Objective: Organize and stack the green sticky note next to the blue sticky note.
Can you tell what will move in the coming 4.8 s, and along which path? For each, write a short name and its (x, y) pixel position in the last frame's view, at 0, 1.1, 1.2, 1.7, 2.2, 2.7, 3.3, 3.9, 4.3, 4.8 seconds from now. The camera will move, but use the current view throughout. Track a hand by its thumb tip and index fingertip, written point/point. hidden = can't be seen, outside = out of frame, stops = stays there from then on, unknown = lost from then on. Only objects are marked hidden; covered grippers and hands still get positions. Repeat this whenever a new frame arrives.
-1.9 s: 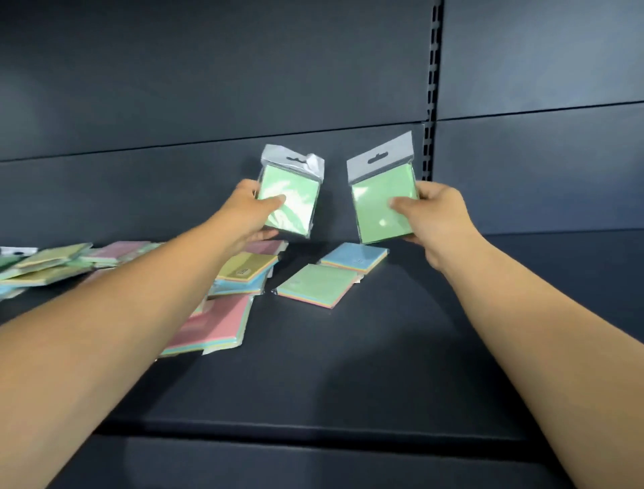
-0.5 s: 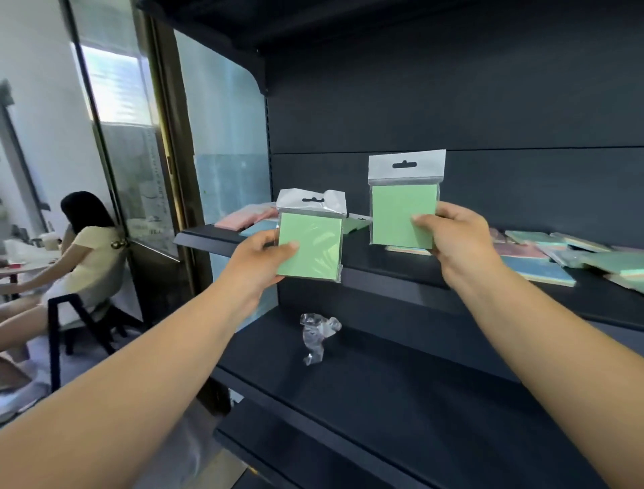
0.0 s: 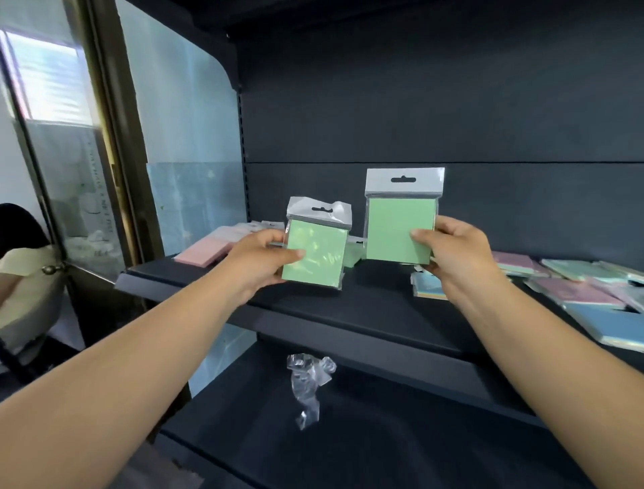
green sticky note pack with hang tab: (317, 247) (334, 250) (334, 250) (334, 250) (334, 250) (334, 250) (334, 250) (334, 250) (334, 250) hidden
green sticky note pack with hang tab: (401, 222) (335, 260) (323, 264) (317, 268) (330, 265) stops
green sticky note pack with hang tab: hidden hidden hidden hidden (464, 257) (464, 257) (463, 259) (467, 244) (461, 233) (509, 243)
yellow-topped sticky note pad: hidden (418, 248) (418, 248) (418, 248) (418, 248) (436, 250) (422, 230) (423, 250) (429, 249) (437, 247)
pink-topped sticky note pad: hidden (421, 258) (421, 258) (421, 258) (421, 258) (498, 271) (530, 282) stops
left hand: (304, 252)/(301, 241) (314, 231)/(305, 244) (310, 241)/(308, 249) (317, 283)/(331, 274) (404, 268)/(409, 258) (433, 256)/(423, 253) (412, 232)/(402, 244) (422, 229)/(403, 246) (455, 214)/(467, 223) (512, 235)/(517, 232)
right hand: (409, 230)/(410, 218) (347, 265)/(351, 255) (332, 267)/(337, 261) (345, 261)/(355, 273) (461, 268)/(469, 250) (508, 286)/(513, 284) (463, 254)/(482, 263) (457, 238)/(478, 251) (461, 219)/(459, 227) (586, 262)/(582, 256)

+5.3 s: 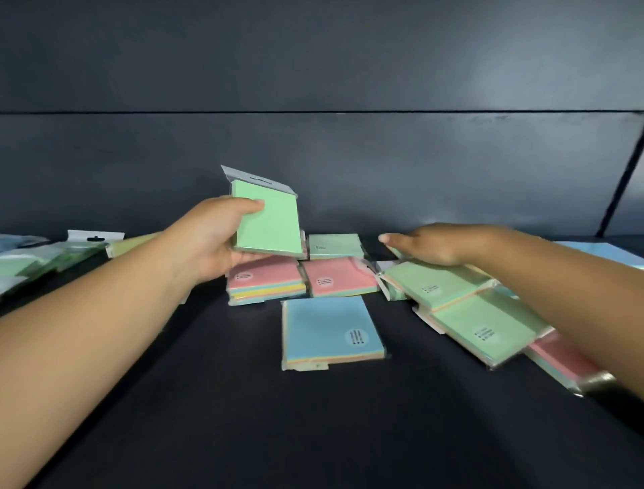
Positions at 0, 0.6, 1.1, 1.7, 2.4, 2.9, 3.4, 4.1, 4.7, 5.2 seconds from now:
green sticky note pack with hang tab: (267, 216) (261, 213) (233, 198) (233, 196) (279, 217) (283, 223) (281, 224) (275, 217) outside outside
green sticky note pack with hang tab: (392, 284) (392, 284) (392, 284) (392, 284) (392, 284) (405, 279) (404, 249) (367, 212) (157, 182) outside
green-topped sticky note pad: (335, 246) (329, 246) (331, 205) (339, 245) stops
green-topped sticky note pad: (435, 281) (435, 281) (435, 281) (435, 281) (468, 230) hidden hidden hidden hidden hidden
left hand: (265, 205)/(272, 200) (262, 200)/(271, 194) (232, 185)/(238, 177) (232, 180)/(235, 175) (277, 200)/(287, 197) (284, 206)/(292, 205) (281, 209)/(289, 205) (275, 207)/(284, 197) outside outside
right hand: (377, 236)/(395, 255) (322, 245)/(356, 255) (324, 205)/(336, 207) (370, 252)/(370, 248) (442, 212)/(445, 252) (391, 270)/(397, 262) (389, 237)/(409, 262) (369, 225)/(362, 210) (149, 208)/(141, 186) outside

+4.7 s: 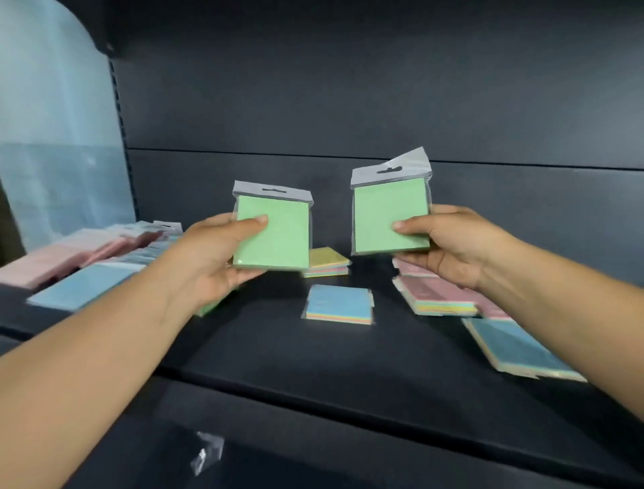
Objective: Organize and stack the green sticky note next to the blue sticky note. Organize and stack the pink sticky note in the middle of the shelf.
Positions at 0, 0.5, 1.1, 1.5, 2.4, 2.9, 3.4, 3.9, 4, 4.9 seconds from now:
green sticky note pack with hang tab: (273, 230) (201, 295) (241, 290) (235, 288) (212, 286) stops
green sticky note pack with hang tab: (390, 212) (267, 244) (276, 259) (247, 282) (174, 311) (163, 310) (138, 301) stops
yellow-topped sticky note pad: (326, 257) (326, 257) (326, 257) (326, 257) (326, 257) (326, 257) (326, 257) (326, 257) (321, 257) (382, 265)
blue-topped sticky note pad: (339, 303) (339, 303) (339, 303) (339, 303) (339, 303) (339, 293) (354, 307) (347, 309) (361, 298) (495, 282)
pink-topped sticky note pad: (327, 271) (327, 271) (327, 271) (327, 271) (327, 271) (327, 271) (327, 271) (327, 271) (323, 271) (380, 280)
left hand: (269, 220)/(270, 214) (152, 289)/(155, 278) (200, 278)/(205, 272) (198, 279)/(189, 291) (142, 325)/(168, 290) (147, 323)/(176, 283) (263, 288)/(267, 294) (309, 265)/(305, 272) (313, 259)/(303, 259) (386, 267)/(370, 263)
right hand: (387, 230)/(389, 214) (258, 263)/(258, 246) (269, 279)/(269, 261) (237, 297)/(238, 276) (156, 299)/(191, 321) (290, 309)/(304, 314) (331, 323)/(346, 298) (346, 326)/(345, 279) (360, 311)/(356, 259) (485, 288)/(516, 264)

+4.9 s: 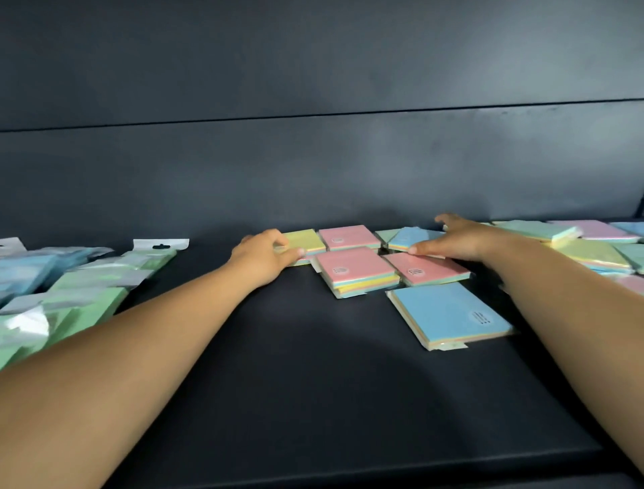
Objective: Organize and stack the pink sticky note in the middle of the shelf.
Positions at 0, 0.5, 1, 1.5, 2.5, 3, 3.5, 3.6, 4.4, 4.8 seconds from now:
yellow-topped sticky note pad: (301, 242) (328, 241) stops
pink-topped sticky note pad: (354, 265) (355, 266) (377, 259) (428, 237) (336, 202) (291, 214) (311, 219) (310, 218) (229, 265) (229, 265)
blue-topped sticky note pad: (415, 238) hidden hidden hidden hidden hidden hidden hidden (473, 234) (473, 234)
pink-topped sticky note pad: (348, 237) (348, 237) (378, 233) (378, 231) (227, 240) (244, 255) (252, 252) (249, 253) hidden hidden
left hand: (303, 246)/(286, 243) (330, 220)/(320, 230) (382, 229)/(340, 231) (386, 236)/(359, 246) (225, 232)/(221, 233) (229, 257)/(216, 263) (219, 261)/(215, 258) (210, 260)/(209, 254) (178, 329)/(150, 381) (243, 325)/(223, 360)
right hand: (407, 249)/(431, 217) (342, 260)/(377, 264) (370, 275)/(393, 270) (436, 251)/(439, 244) (351, 210)/(343, 196) (308, 216)/(308, 214) (323, 218)/(326, 216) (324, 215)/(327, 216) (249, 259)/(259, 267) (364, 246)/(381, 258)

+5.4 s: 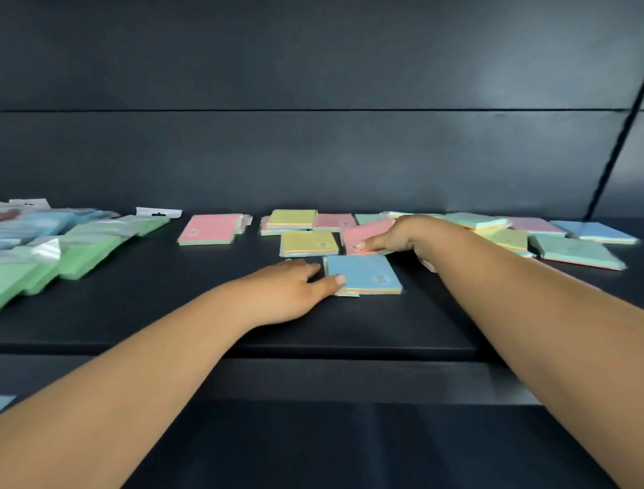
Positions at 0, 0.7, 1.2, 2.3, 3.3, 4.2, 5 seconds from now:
pink-topped sticky note pad: (366, 237) (420, 194) (422, 198) (449, 171) (365, 188) (283, 189) (187, 242)
pink-topped sticky note pad: (334, 221) (334, 221) (354, 225) (369, 157) (251, 247) (209, 204) (202, 232)
left hand: (347, 273)/(334, 264) (337, 216)/(323, 212) (359, 232)/(338, 219) (359, 144)/(362, 150) (253, 226)/(251, 187) (199, 189)/(204, 176) (188, 204)/(184, 207)
right hand: (354, 243)/(383, 240) (416, 203)/(422, 196) (417, 204)/(423, 195) (448, 177)/(453, 174) (365, 193)/(366, 184) (293, 197)/(300, 186) (205, 245)/(203, 235)

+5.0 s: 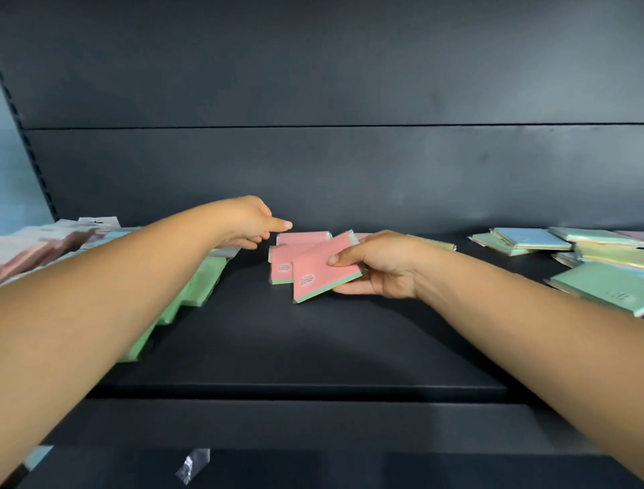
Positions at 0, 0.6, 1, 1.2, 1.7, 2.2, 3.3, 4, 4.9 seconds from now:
yellow-topped sticky note pad: (435, 243) (425, 242) (419, 241) (411, 242) (442, 245) stops
pink-topped sticky note pad: (325, 266) (301, 279) (297, 280) (311, 268) (311, 268) (311, 268) (311, 268) (311, 268) hidden
pink-topped sticky note pad: (367, 241) (367, 241) (367, 241) (376, 243) (364, 245) (391, 196) (500, 274) (391, 270) (278, 275)
pink-topped sticky note pad: outside outside outside outside outside outside outside (602, 242) (322, 299)
left hand: (291, 223)/(279, 225) (295, 291)/(296, 265) (337, 256)/(324, 255) (380, 232)/(351, 247) (393, 234)/(350, 232) (443, 187)/(419, 174) (629, 270)/(600, 252) (453, 272)/(453, 255) (270, 241)/(263, 255)
right hand: (327, 268)/(327, 257) (344, 244)/(356, 256) (383, 263)/(391, 272) (410, 240)/(405, 246) (491, 225)/(490, 242) (539, 225)/(546, 227) outside (603, 236)/(611, 226) (332, 288)/(337, 283)

